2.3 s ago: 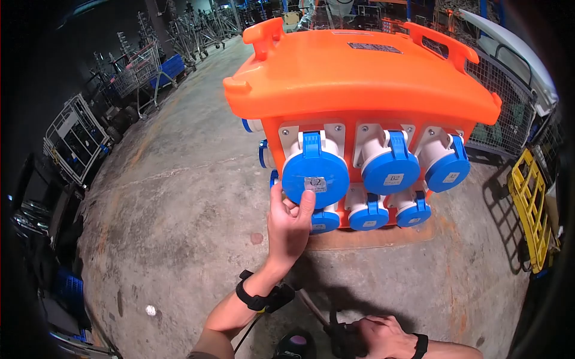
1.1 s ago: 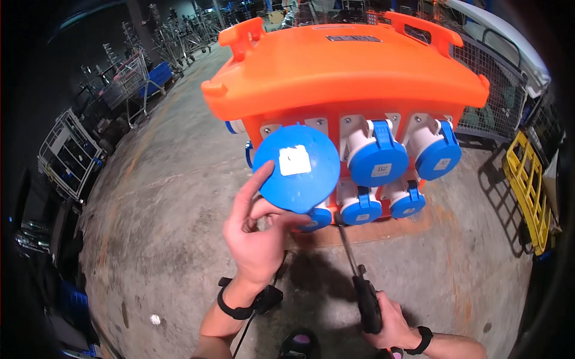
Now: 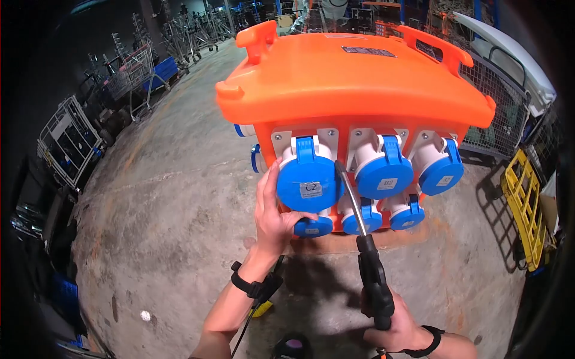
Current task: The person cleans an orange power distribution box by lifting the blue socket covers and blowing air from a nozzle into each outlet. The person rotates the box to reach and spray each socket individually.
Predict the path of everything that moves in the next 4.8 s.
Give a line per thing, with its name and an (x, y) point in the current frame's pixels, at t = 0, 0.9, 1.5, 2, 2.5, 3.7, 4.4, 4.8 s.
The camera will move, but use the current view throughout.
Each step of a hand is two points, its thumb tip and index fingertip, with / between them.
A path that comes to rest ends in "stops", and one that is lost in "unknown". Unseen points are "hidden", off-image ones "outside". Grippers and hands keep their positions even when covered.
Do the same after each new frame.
black air blow gun with metal nozzle: (371, 265) (380, 259) (407, 277) (422, 265) (430, 251) (475, 231) (457, 256) (410, 278)
blue socket cover labeled C2: (309, 184) (314, 179) (326, 179) stops
left hand: (324, 217)/(273, 163) (336, 176)/(312, 142) (354, 167)/(348, 145) (405, 173)/(391, 136) (390, 196)/(390, 136) (402, 185)/(389, 134) (401, 183)/(388, 134) (399, 178)/(386, 134)
right hand: (364, 333)/(363, 301) (369, 333)/(373, 298) (398, 336)/(408, 306) (406, 327)/(415, 297) (415, 321)/(418, 293) (455, 292)/(457, 258) (432, 310)/(438, 288) (399, 325)/(411, 301)

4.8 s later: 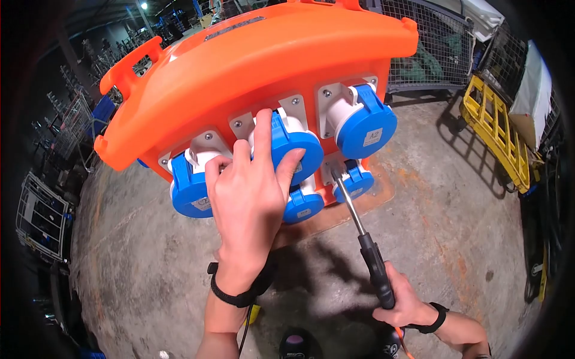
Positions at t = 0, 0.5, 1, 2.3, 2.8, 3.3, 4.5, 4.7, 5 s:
black air blow gun with metal nozzle: (371, 255) (358, 255) (360, 265) (363, 278) (349, 247) (352, 240) (338, 245) (335, 240) (340, 248)
blue socket cover labeled B2: (292, 158) (292, 158) (292, 158) (286, 128) (289, 121) (291, 125) (286, 129) stops
left hand: (301, 156)/(263, 112) (268, 174)/(263, 114) (263, 184)/(264, 123) (307, 167)/(261, 103) (317, 155)/(260, 104) (321, 166)/(258, 107) (322, 167)/(247, 109) unknown
right hand: (374, 309)/(380, 281) (368, 308)/(371, 282) (369, 314)/(371, 285) (370, 319)/(372, 291) (360, 305)/(361, 277) (357, 303)/(360, 275) (355, 297)/(353, 267) (351, 296)/(350, 266) (354, 301)/(355, 272)

